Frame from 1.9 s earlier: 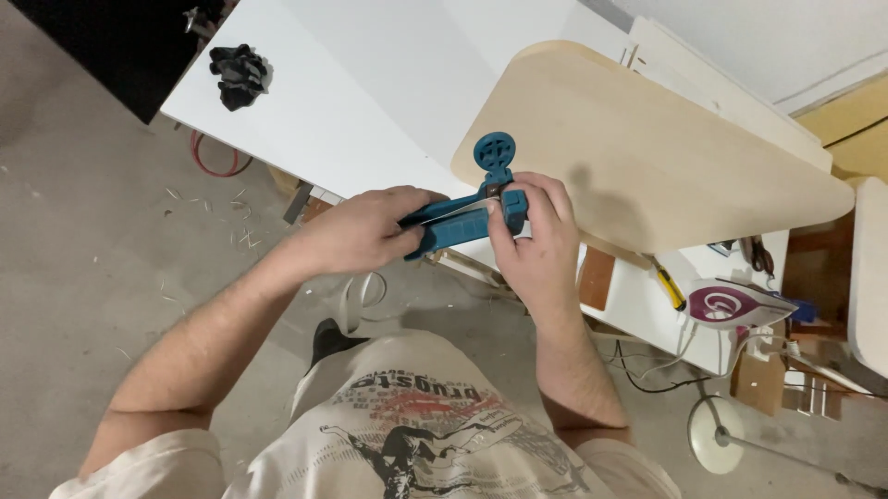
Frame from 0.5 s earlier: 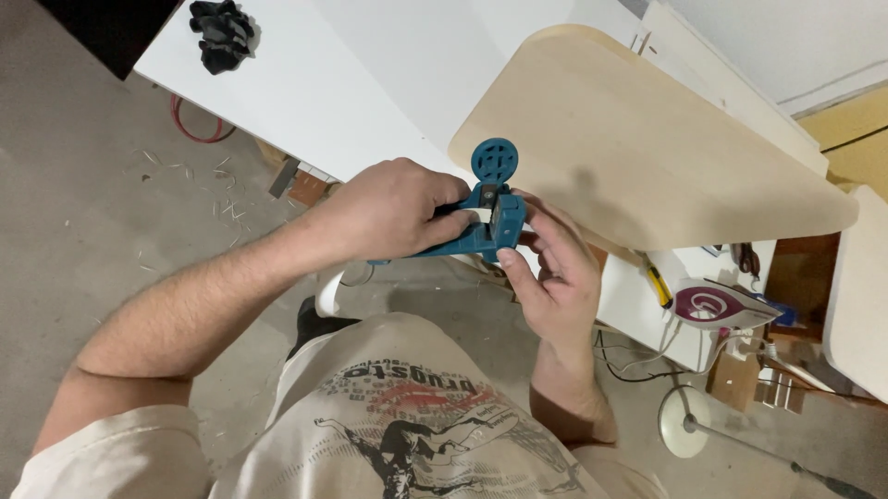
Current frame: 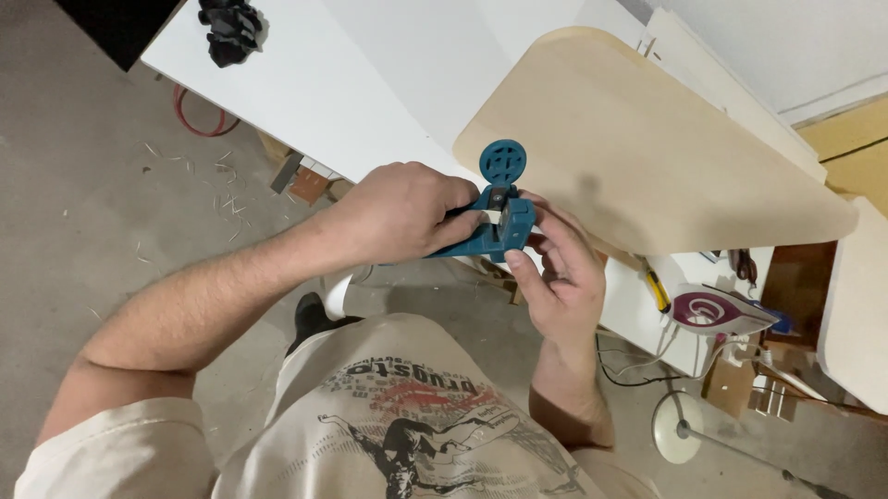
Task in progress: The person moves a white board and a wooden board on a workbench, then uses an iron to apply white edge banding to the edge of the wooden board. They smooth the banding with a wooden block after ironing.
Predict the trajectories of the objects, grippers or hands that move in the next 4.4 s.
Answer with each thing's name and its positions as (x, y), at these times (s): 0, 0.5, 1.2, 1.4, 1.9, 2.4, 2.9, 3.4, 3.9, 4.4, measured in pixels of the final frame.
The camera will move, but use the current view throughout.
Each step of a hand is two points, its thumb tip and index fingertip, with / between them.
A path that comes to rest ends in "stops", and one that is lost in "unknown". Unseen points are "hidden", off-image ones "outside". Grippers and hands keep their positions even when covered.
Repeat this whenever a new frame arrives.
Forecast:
teal edge banding cutter: (493, 222) (490, 224) (489, 229) (496, 231) (499, 290) (502, 300) (505, 278) (481, 233) (477, 220) (352, 221)
white edge banding strip: (339, 294) (338, 298) (337, 303) (489, 227) hidden hidden hidden (347, 303) (358, 326) (341, 289)
left hand: (474, 217)/(464, 216) (471, 220)/(464, 214) (471, 225)/(465, 217) (473, 231)/(467, 218) (466, 284)/(468, 262) (469, 287)/(473, 268) (473, 287)/(462, 265) (462, 229)/(441, 235) (432, 224)/(457, 206) (236, 283)/(263, 252)
right hand: (508, 250)/(527, 208) (507, 252)/(524, 211) (505, 257)/(522, 216) (505, 262)/(533, 223) (442, 330)/(520, 247) (445, 320)/(518, 267) (446, 325)/(538, 198) (507, 260)/(517, 158) (522, 231)/(512, 155) (373, 198)/(360, 209)

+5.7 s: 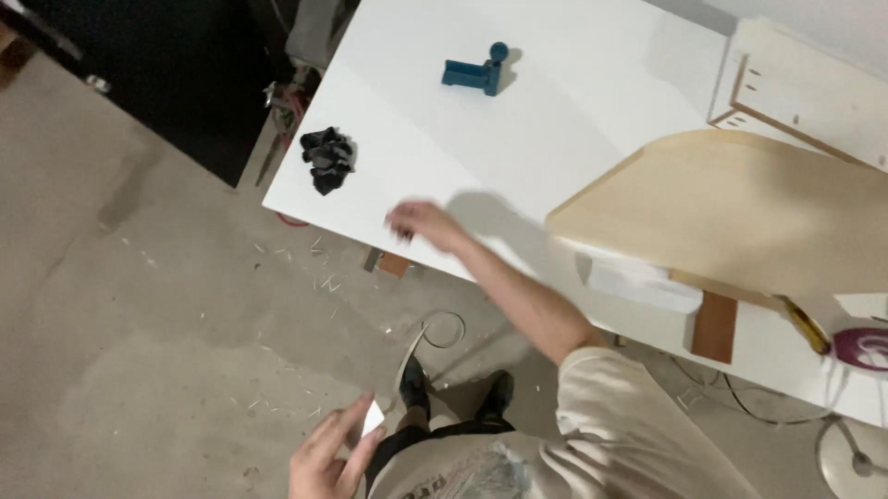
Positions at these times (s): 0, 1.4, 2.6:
white edge banding strip: (413, 347) (713, 400) (666, 380)
left hand: (380, 430)/(372, 397) (470, 368)/(484, 347) (515, 219)/(510, 183)

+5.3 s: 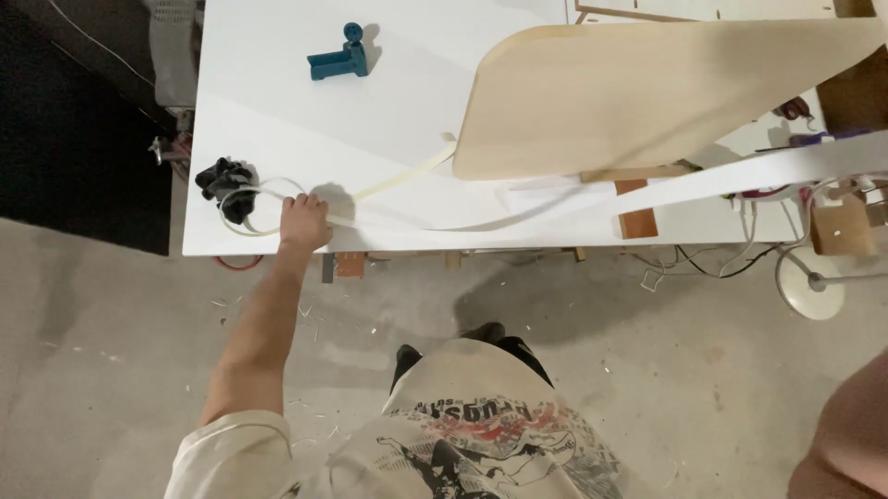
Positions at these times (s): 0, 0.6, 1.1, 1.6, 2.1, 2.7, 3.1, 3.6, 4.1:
white edge banding strip: (444, 229) (397, 206) (539, 60) (463, 122) (495, 144) (534, 150) (472, 122) (608, 72) (629, 91)
left hand: (324, 225)/(321, 211) (365, 134)/(359, 124) (380, 268)/(368, 294) (431, 258)/(433, 251) (502, 220)/(515, 188) (526, 222)/(538, 185) (467, 282)/(472, 252) (632, 198)/(632, 172) (681, 143)/(702, 117)

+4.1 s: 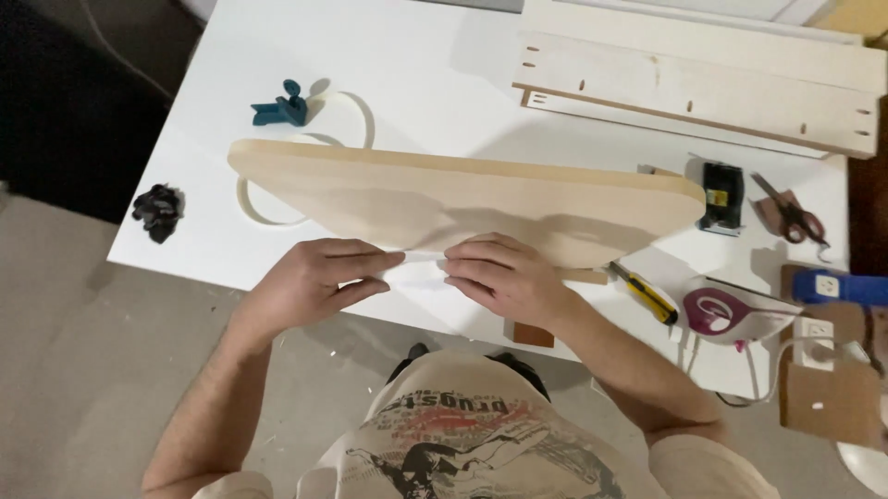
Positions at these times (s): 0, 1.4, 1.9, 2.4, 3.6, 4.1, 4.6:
white edge banding strip: (284, 222) (218, 145) (254, 146) (262, 147) (247, 146) (257, 150) (252, 145)
left hand: (385, 283)/(404, 260) (220, 157)/(216, 142) (242, 159)/(243, 143) (244, 161)/(240, 144) (243, 165)/(233, 146) (244, 166)/(234, 151) (239, 163)/(229, 147)
right hand: (449, 274)/(448, 271) (434, 162)/(424, 161) (460, 175)/(450, 168) (468, 177)/(461, 171) (471, 180)/(465, 171) (465, 182)/(458, 176) (456, 173)/(452, 169)

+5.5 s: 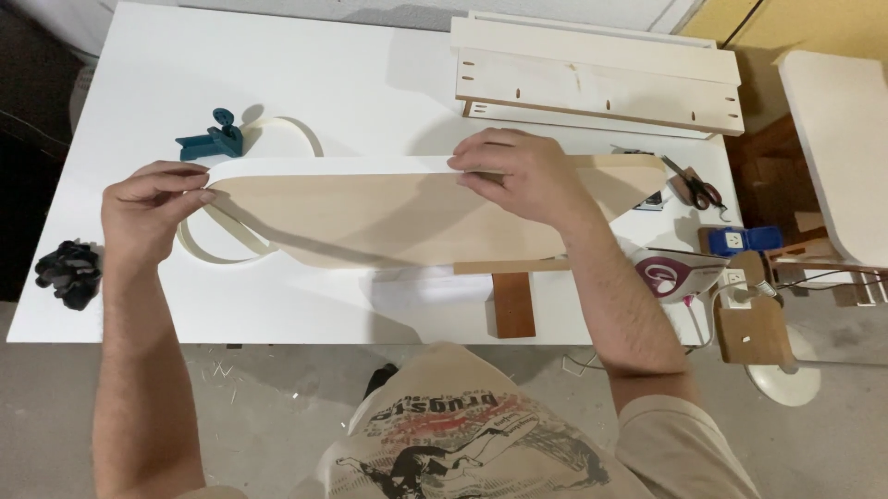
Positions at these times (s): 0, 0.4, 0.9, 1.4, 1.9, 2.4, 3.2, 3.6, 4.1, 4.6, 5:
white edge banding strip: (243, 168) (236, 168) (219, 167) (220, 173) (221, 169) (218, 169) (215, 173) (214, 170) (220, 169) (218, 174) (256, 171)
folded white paper sheet: (431, 287) (431, 287) (431, 287) (431, 287) (429, 294) (535, 163) (447, 175) (442, 170) (453, 171) (444, 171) (435, 172)
left hand: (212, 199)/(200, 181) (214, 194)/(203, 181) (374, 178)/(383, 168) (380, 175)/(385, 179) (385, 173)/(386, 175) (386, 172)/(387, 174) (377, 190)/(385, 164) (379, 184)/(390, 172) (385, 179)/(390, 173) (367, 181)/(370, 171) (250, 184)/(246, 170)
right hand: (461, 177)/(455, 169) (462, 176)/(456, 169) (467, 175)/(462, 172) (429, 279)/(430, 276) (431, 310)/(421, 286) (580, 190)/(567, 173) (446, 183)/(437, 178) (442, 177)/(435, 175) (473, 174)/(467, 170) (456, 179)/(450, 174) (460, 178)/(453, 172)

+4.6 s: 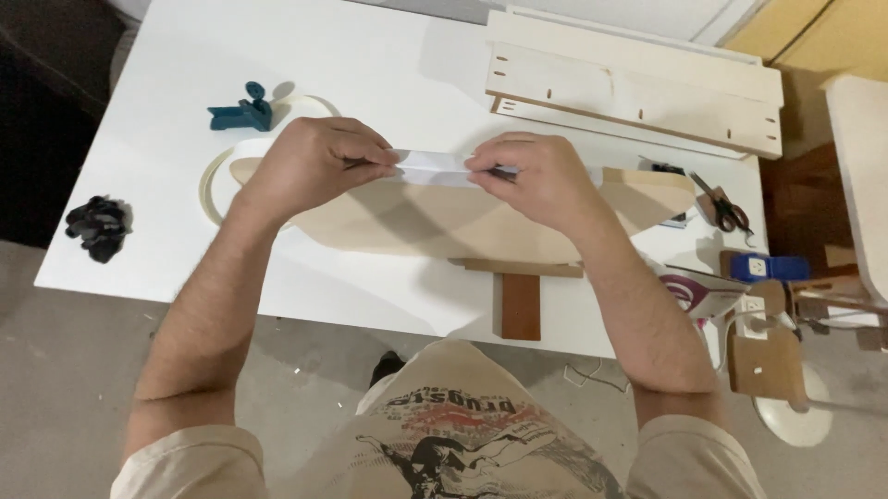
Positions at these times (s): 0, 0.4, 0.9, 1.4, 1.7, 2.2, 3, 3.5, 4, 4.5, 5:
white edge banding strip: (244, 148) (281, 149) (271, 149) (250, 146) (269, 150) (413, 108) (255, 141) (236, 145) (237, 144) (227, 140) (195, 138)
folded white paper sheet: (465, 168) (447, 170) (443, 171) (470, 173) (490, 176) (518, 175) (522, 176) (456, 182) (448, 172) (410, 168) (369, 165)
purple and white clothes iron: (701, 295) (701, 295) (701, 295) (701, 295) (701, 295) (701, 295) (869, 244) (591, 167) (552, 153) (534, 152) (501, 148)
left hand: (387, 170)/(392, 161) (273, 161)/(271, 147) (261, 163)/(257, 149) (426, 174)/(433, 159) (427, 181)/(437, 168) (407, 174)/(414, 164) (437, 169)/(443, 158) (441, 169)/(440, 169) (440, 172)/(426, 168) (381, 168)/(390, 155) (355, 165)/(348, 164)
right hand: (477, 177)/(471, 171) (480, 177)/(475, 169) (478, 179)/(474, 172) (473, 176)/(471, 173) (486, 207)/(490, 176) (671, 317)/(693, 324) (868, 294)/outside (556, 126)/(627, 127) (515, 124)/(578, 114) (492, 123)/(559, 110) (460, 123)/(522, 102)

